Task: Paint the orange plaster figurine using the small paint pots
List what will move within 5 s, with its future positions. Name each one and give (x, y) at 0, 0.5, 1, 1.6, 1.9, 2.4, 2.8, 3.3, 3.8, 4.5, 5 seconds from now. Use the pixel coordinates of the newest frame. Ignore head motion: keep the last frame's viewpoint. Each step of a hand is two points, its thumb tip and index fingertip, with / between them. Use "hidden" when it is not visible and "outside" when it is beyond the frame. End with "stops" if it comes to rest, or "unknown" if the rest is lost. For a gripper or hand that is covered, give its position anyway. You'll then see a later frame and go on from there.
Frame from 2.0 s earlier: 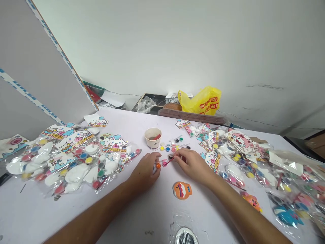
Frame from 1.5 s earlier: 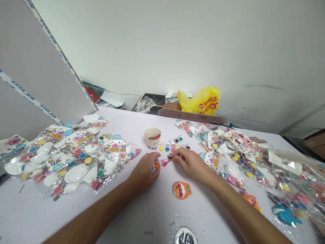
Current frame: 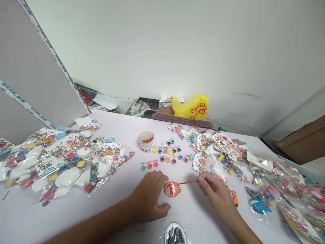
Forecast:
thin red paintbrush: (192, 182) (188, 184) (187, 186) (185, 185) (186, 185) (187, 187) (186, 187) (186, 187) (187, 192) stops
left hand: (163, 203)/(168, 184) (166, 196)/(170, 189) (165, 196)/(170, 189) (166, 196)/(169, 191) stops
right hand: (198, 176)/(199, 188) (194, 181)/(195, 192) (193, 183)/(194, 194) (192, 183)/(192, 194) (191, 183)/(191, 194) (193, 185)/(194, 196) (192, 185)/(193, 196) (192, 186)/(194, 198) (191, 189)/(195, 202) stops

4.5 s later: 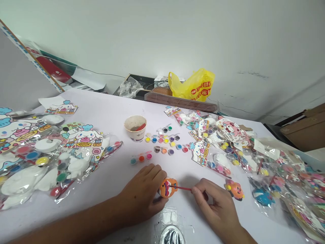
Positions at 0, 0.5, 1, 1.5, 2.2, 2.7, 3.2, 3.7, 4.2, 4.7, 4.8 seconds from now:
thin red paintbrush: (186, 189) (188, 189) (188, 190) (188, 189) (188, 192) (188, 191) (188, 194) (188, 198) (187, 200) (186, 195) (186, 195)
right hand: (194, 188)/(198, 202) (195, 188)/(200, 203) (195, 188)/(200, 204) (195, 188)/(199, 202) (195, 189)/(199, 203) (194, 189)/(199, 203) (196, 191)/(202, 208) (194, 196)/(202, 213) (194, 198)/(202, 214) (194, 193)/(200, 209) (194, 193)/(200, 209)

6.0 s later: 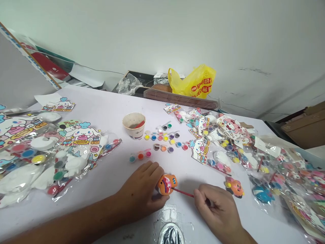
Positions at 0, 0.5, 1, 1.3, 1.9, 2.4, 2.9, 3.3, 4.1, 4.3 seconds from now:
left hand: (162, 193)/(161, 187) (162, 193)/(162, 187) (162, 195)/(163, 189) (161, 194)/(164, 189) (161, 195)/(166, 192) (161, 195)/(166, 192) (162, 195)/(165, 193) (162, 196)/(165, 194) (162, 194)/(167, 190) (162, 195)/(167, 189)
right hand: (196, 189)/(210, 213) (195, 189)/(201, 212) (194, 189)/(200, 212) (195, 190)/(203, 215) (195, 190)/(207, 217) (196, 190)/(206, 216) (196, 194)/(204, 217) (189, 193)/(198, 212) (185, 195)/(183, 201) (186, 196)/(184, 202)

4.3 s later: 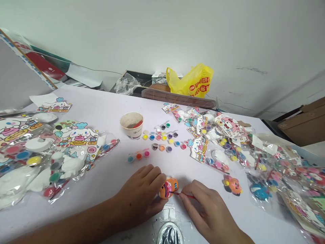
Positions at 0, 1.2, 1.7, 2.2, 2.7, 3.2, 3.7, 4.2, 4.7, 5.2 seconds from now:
orange plaster figurine with blue stripes: (169, 188) (168, 188) (168, 188) (168, 188) (168, 188) (168, 188) (166, 184) stops
thin red paintbrush: (187, 195) (187, 198) (187, 196) (187, 196) (188, 196) (189, 195) (195, 178) (172, 127) (155, 146) (150, 150)
left hand: (161, 195)/(166, 189) (161, 194)/(166, 189) (161, 194)/(166, 190) (161, 195)/(166, 190) (161, 194)/(166, 190) (161, 193)/(166, 190) (158, 190)/(161, 187) (157, 192)/(159, 185) stops
right hand: (184, 195)/(182, 201) (183, 196)/(181, 203) (184, 195)/(182, 201) (184, 195)/(183, 203) (184, 194)/(182, 201) (184, 194)/(182, 199) (192, 177)/(192, 185) (170, 130)/(170, 134) (155, 146)/(156, 151) (151, 149)/(154, 154)

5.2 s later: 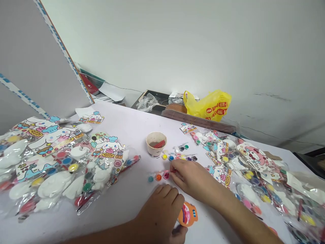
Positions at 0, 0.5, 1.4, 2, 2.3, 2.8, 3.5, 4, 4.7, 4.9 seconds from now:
thin red paintbrush: (172, 172) (172, 173) (169, 174) (169, 172) (169, 171) (167, 172) (165, 175) (165, 175) (170, 174) (170, 174)
strip of teal, orange and pink paint pots: (158, 177) (158, 177) (157, 177) (156, 176) (155, 176) (155, 176) (152, 176) (152, 176) (158, 177) (158, 177)

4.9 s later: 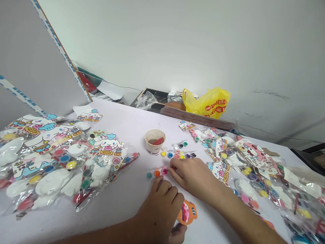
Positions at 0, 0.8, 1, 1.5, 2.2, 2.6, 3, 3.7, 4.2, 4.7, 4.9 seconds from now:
thin red paintbrush: (169, 170) (167, 170) (167, 170) (169, 171) (169, 172) (168, 171) (169, 171) (172, 169) (174, 168) (204, 187) (214, 214)
right hand: (172, 167)/(178, 175) (170, 166)/(177, 174) (170, 167)/(177, 174) (173, 167)/(178, 176) (170, 168)/(179, 178) (172, 169)/(175, 176) (173, 170)/(173, 174) (177, 169)/(170, 173) (178, 168)/(173, 173) (201, 188)/(202, 194) (207, 212)/(210, 223)

